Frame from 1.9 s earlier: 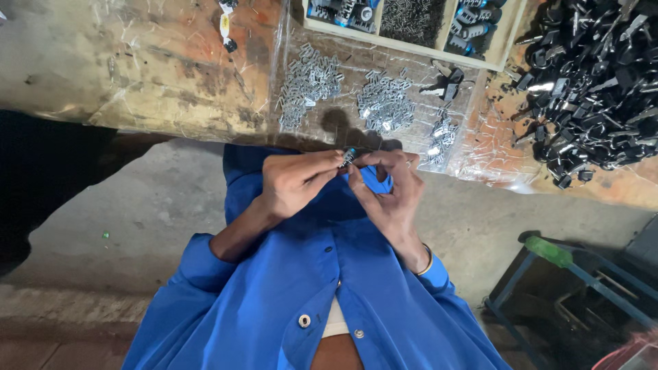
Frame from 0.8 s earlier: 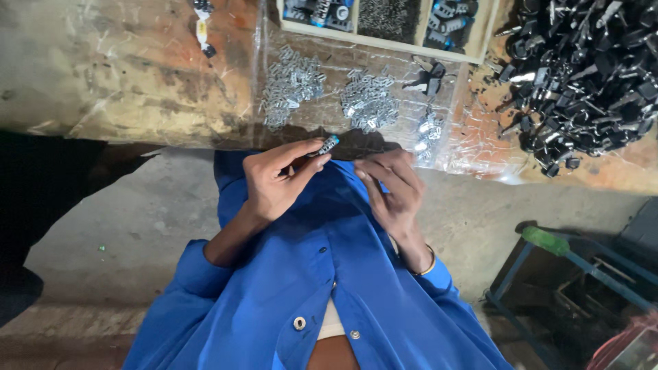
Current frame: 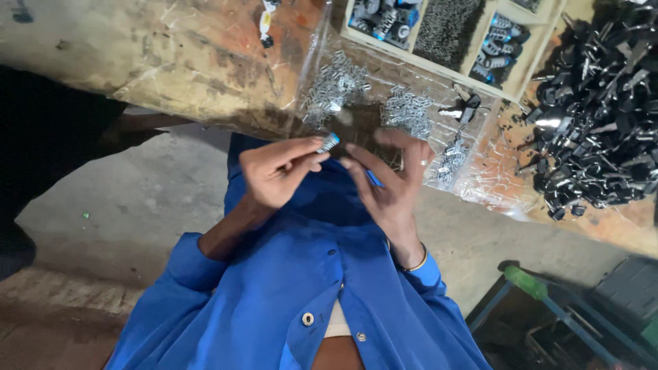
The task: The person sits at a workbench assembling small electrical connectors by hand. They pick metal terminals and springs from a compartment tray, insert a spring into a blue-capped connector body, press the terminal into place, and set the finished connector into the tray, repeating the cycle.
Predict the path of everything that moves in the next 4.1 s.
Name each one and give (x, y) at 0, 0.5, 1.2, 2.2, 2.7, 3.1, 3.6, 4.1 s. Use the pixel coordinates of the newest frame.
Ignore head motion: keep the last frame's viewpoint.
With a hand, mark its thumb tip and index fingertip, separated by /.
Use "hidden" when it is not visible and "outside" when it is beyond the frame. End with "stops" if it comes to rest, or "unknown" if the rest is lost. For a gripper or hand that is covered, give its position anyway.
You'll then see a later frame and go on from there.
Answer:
blue-capped metal cylinder: (328, 143) (311, 138) (341, 148) (374, 171) (370, 161) (373, 172) hidden hidden
bunch of black-headed keys: (464, 109) (464, 109) (464, 109) (481, 102) (416, 165) (396, 178) hidden hidden
left hand: (316, 157)/(317, 140) (302, 154)/(299, 136) (335, 162)/(331, 143) (375, 179)/(379, 162) (366, 159)/(375, 148) (366, 176)/(368, 163) (370, 185)/(371, 160) (393, 156)/(400, 140)
right hand: (343, 163)/(353, 144) (333, 172)/(347, 147) (353, 161)/(354, 152) (477, 121)/(498, 112) (415, 172)/(422, 155) (392, 189)/(390, 177) (577, 100)/(607, 85) (557, 136)/(578, 132)

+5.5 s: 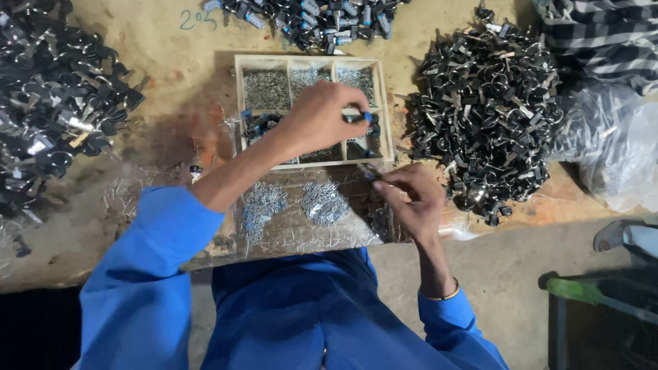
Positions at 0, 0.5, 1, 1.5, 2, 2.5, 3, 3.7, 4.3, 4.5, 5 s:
blue-capped metal cylinder: (359, 118) (294, 130) (299, 124) (300, 123) (301, 127) (300, 132) (302, 129) (305, 129) (300, 137) stops
bunch of black-headed keys: (382, 181) (366, 171) hidden hidden hidden hidden hidden hidden hidden hidden hidden
left hand: (362, 125)/(361, 115) (294, 137)/(294, 122) (295, 134)/(295, 116) (296, 134)/(295, 119) (299, 136)/(295, 122) (300, 138)/(295, 127) (300, 139)/(297, 127) stops
right hand: (380, 183)/(388, 175) (344, 165)/(342, 156) (316, 129)/(314, 117) (321, 119)/(321, 110) (313, 126)/(308, 118) (308, 129)/(304, 122) (311, 128)/(309, 119) (318, 125)/(322, 115) (308, 140)/(299, 132) stops

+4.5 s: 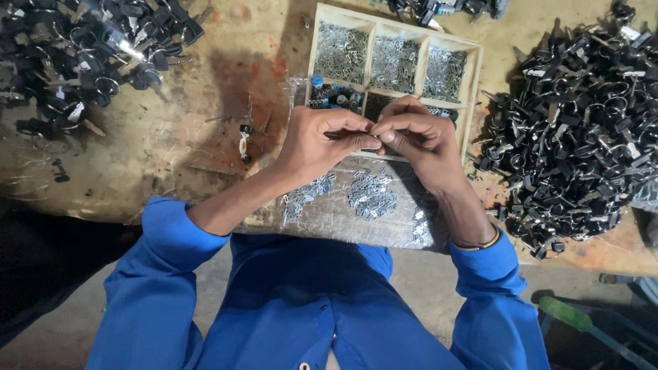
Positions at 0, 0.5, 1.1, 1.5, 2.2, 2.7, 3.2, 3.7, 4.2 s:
left hand: (374, 142)/(376, 130) (372, 140)/(372, 128) (369, 131)/(372, 114) (370, 131)/(373, 116) (372, 135)/(371, 122) stops
right hand: (381, 139)/(377, 131) (380, 135)/(374, 130) (394, 125)/(396, 114) (389, 123)/(385, 118) (383, 127)/(382, 118) (390, 126)/(386, 120) (393, 129)/(391, 118) (395, 121)/(395, 111) (392, 128)/(387, 118)

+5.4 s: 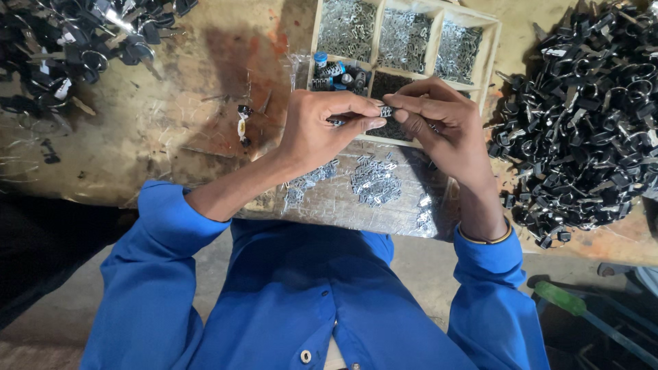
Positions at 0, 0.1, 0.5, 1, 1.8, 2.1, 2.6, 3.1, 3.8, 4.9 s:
blue-capped metal cylinder: (385, 111) (385, 113) (388, 112) (388, 114) (340, 236) (340, 240) (343, 236) (344, 234) (351, 233) (350, 232)
bunch of black-headed keys: (434, 162) (434, 162) (434, 162) (432, 165) (422, 169) stops
left hand: (375, 119)/(378, 108) (375, 120)/(377, 109) (374, 119)/(376, 109) (377, 121)/(374, 110) (332, 244)/(328, 234) (336, 248)/(332, 230) (339, 244)/(336, 231) stops
right hand: (396, 116)/(389, 97) (395, 119)/(388, 99) (410, 103)/(414, 80) (436, 170)/(440, 161) (401, 227)/(416, 215) (402, 235)/(425, 216) (394, 242)/(414, 223) (393, 246)/(393, 242) (360, 243)/(373, 224) (374, 247)/(378, 242)

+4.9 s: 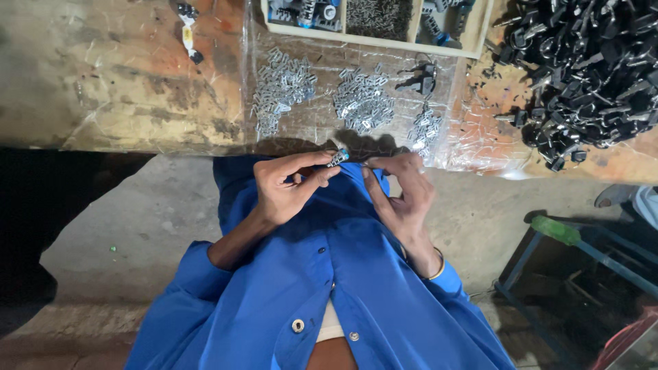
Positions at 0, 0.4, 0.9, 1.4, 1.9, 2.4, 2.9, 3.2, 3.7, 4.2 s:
blue-capped metal cylinder: (338, 157) (338, 158) (325, 157) (322, 156) (325, 158) (330, 165) (326, 158) (328, 158) (285, 156) (270, 148)
left hand: (329, 172)/(327, 157) (330, 171)/(328, 157) (317, 171)/(313, 158) (317, 169)/(312, 155) (312, 170)/(314, 156) (321, 174)/(319, 163) (318, 171)/(314, 159) (318, 170)/(315, 157) (277, 167)/(272, 155) (266, 163)/(257, 147)
right hand: (366, 171)/(371, 165) (347, 173)/(355, 165) (348, 165)/(361, 146) (345, 171)/(346, 165) (333, 172)/(348, 148) (387, 156)/(403, 142) (354, 180)/(362, 172) (332, 170)/(345, 158) (307, 134)/(316, 104) (301, 165)/(313, 128)

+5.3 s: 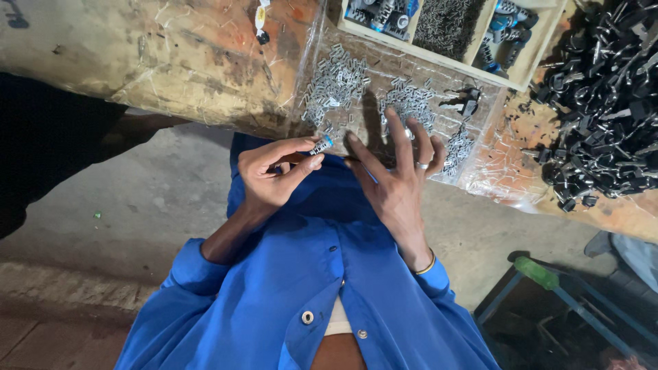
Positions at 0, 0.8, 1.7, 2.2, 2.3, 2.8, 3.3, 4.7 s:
blue-capped metal cylinder: (321, 146) (341, 154) (320, 160) (319, 152) (325, 153) (336, 150) (341, 153) (360, 166)
bunch of black-headed keys: (465, 102) (465, 102) (465, 102) (465, 102) (465, 102) (465, 102) (465, 102) (411, 167)
left hand: (315, 159)/(310, 144) (331, 166)/(332, 152) (310, 169)/(309, 156) (311, 165)/(306, 152) (318, 164)/(313, 151) (324, 164)/(324, 149) (331, 165)/(330, 155) (357, 170)/(358, 154)
right hand: (348, 165)/(353, 142) (344, 167)/(358, 159) (342, 163)/(345, 140) (349, 166)/(347, 155) (351, 170)/(351, 163) (341, 164)/(362, 153) (340, 167)/(357, 149) (393, 174)/(403, 156)

